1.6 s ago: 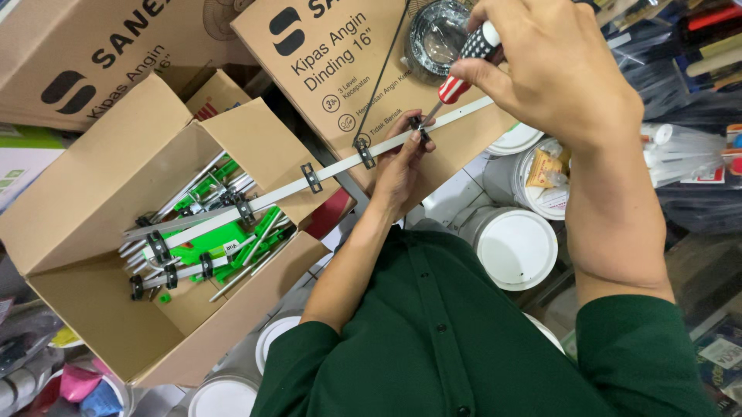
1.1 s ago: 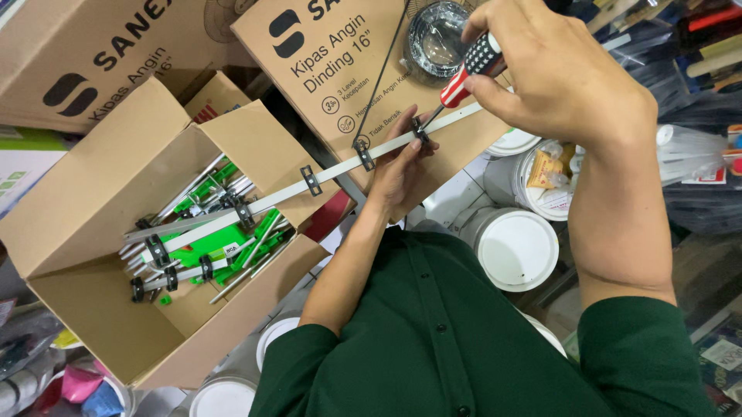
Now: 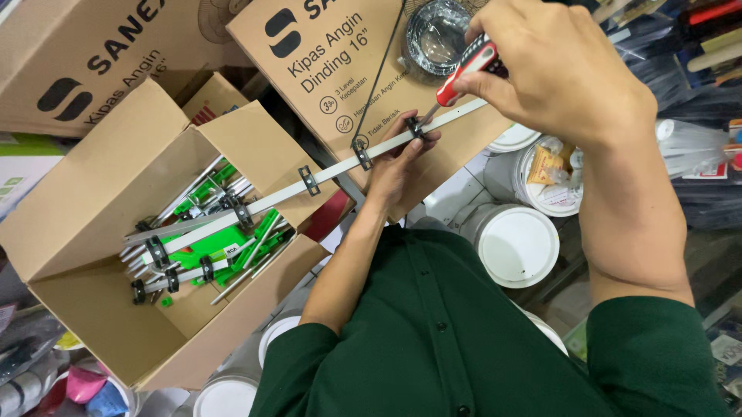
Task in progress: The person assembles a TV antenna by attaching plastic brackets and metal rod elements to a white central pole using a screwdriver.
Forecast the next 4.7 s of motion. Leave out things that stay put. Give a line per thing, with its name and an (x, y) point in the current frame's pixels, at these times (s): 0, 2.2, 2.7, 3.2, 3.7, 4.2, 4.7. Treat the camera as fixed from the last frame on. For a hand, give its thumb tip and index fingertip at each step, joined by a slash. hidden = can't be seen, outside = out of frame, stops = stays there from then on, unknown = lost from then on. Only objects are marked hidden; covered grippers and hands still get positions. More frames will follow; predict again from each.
screwdriver with stars-and-stripes handle: (453, 86) (452, 80) (452, 85) (447, 89) stops
right hand: (464, 83)/(481, 37) (443, 53)/(459, 13) (457, 53)/(484, 32) (457, 91)/(470, 61) (462, 85)/(470, 44) (448, 88)/(462, 58) (462, 81)/(463, 40)

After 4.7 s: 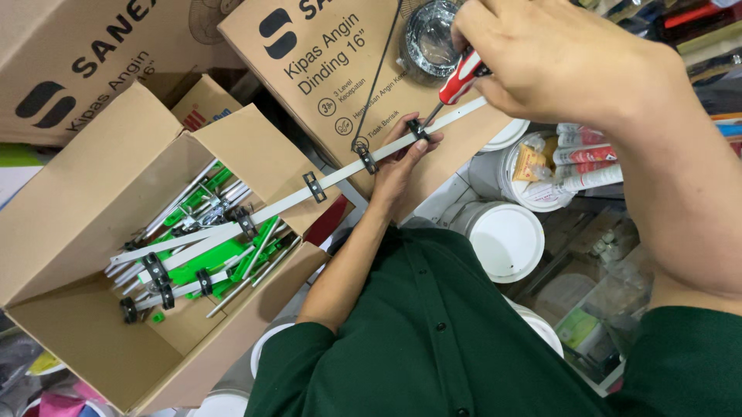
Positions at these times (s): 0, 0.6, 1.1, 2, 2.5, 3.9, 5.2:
right hand: (479, 77)/(481, 35) (456, 76)/(483, 29) (464, 83)/(495, 46) (464, 75)/(467, 17) (454, 75)/(494, 36) (461, 73)/(491, 40) (460, 64)/(478, 14)

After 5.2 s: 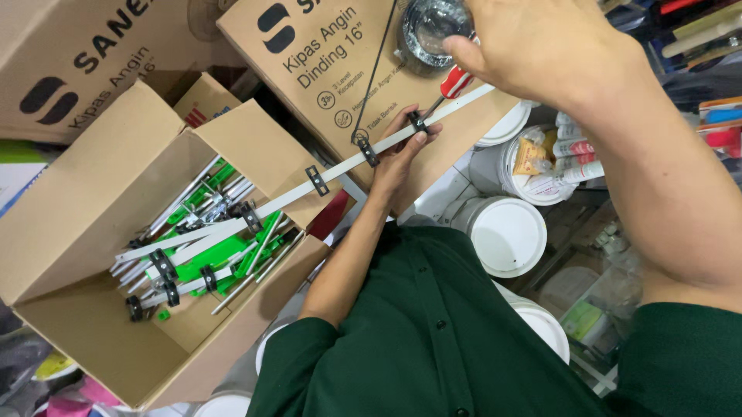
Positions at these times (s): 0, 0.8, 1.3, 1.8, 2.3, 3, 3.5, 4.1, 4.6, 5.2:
right hand: (452, 56)/(468, 6) (466, 85)/(467, 39) (459, 62)/(477, 19) (461, 70)/(491, 28) (472, 85)/(486, 43) (467, 84)/(485, 42) (467, 86)/(466, 51) (468, 79)/(467, 43) (460, 82)/(473, 39) (443, 76)/(485, 42)

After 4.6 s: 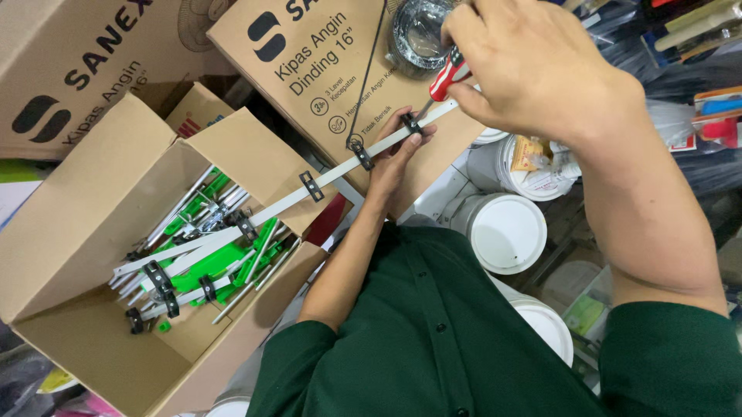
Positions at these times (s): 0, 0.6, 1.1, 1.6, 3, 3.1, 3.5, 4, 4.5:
right hand: (455, 80)/(467, 37) (438, 74)/(480, 39) (451, 86)/(471, 59) (455, 93)/(464, 58) (452, 84)/(483, 55) (449, 80)/(475, 51) (471, 76)/(471, 57) (468, 82)/(453, 49) (450, 89)/(471, 39)

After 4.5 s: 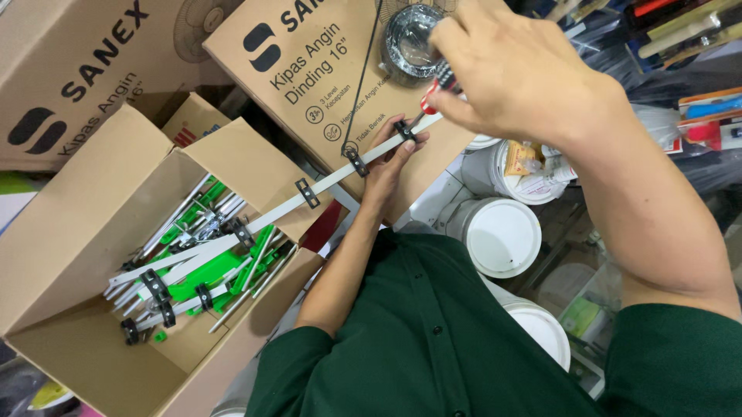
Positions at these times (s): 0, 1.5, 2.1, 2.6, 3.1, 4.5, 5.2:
right hand: (440, 96)/(458, 48) (446, 94)/(464, 58) (449, 91)/(458, 57) (456, 88)/(454, 59) (452, 98)/(459, 56) (457, 98)/(455, 60) (462, 86)/(459, 65)

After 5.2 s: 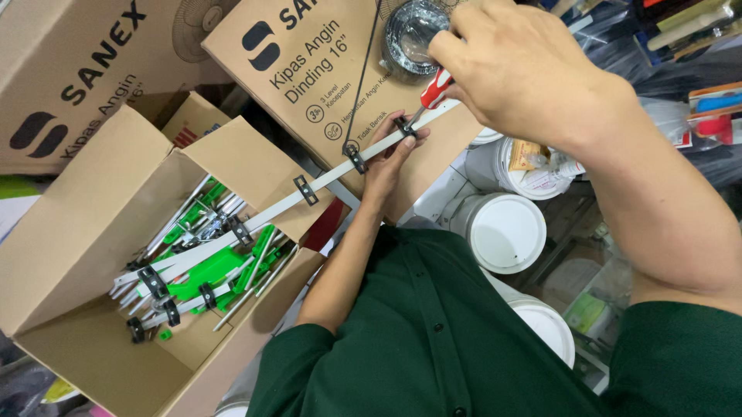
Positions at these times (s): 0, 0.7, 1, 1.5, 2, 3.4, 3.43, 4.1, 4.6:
right hand: (459, 80)/(455, 59) (469, 87)/(458, 56) (460, 77)/(453, 56) (436, 90)/(470, 53) (458, 90)/(457, 47) (457, 94)/(458, 53) (456, 94)/(458, 53) (453, 89)/(469, 54) (456, 90)/(459, 49)

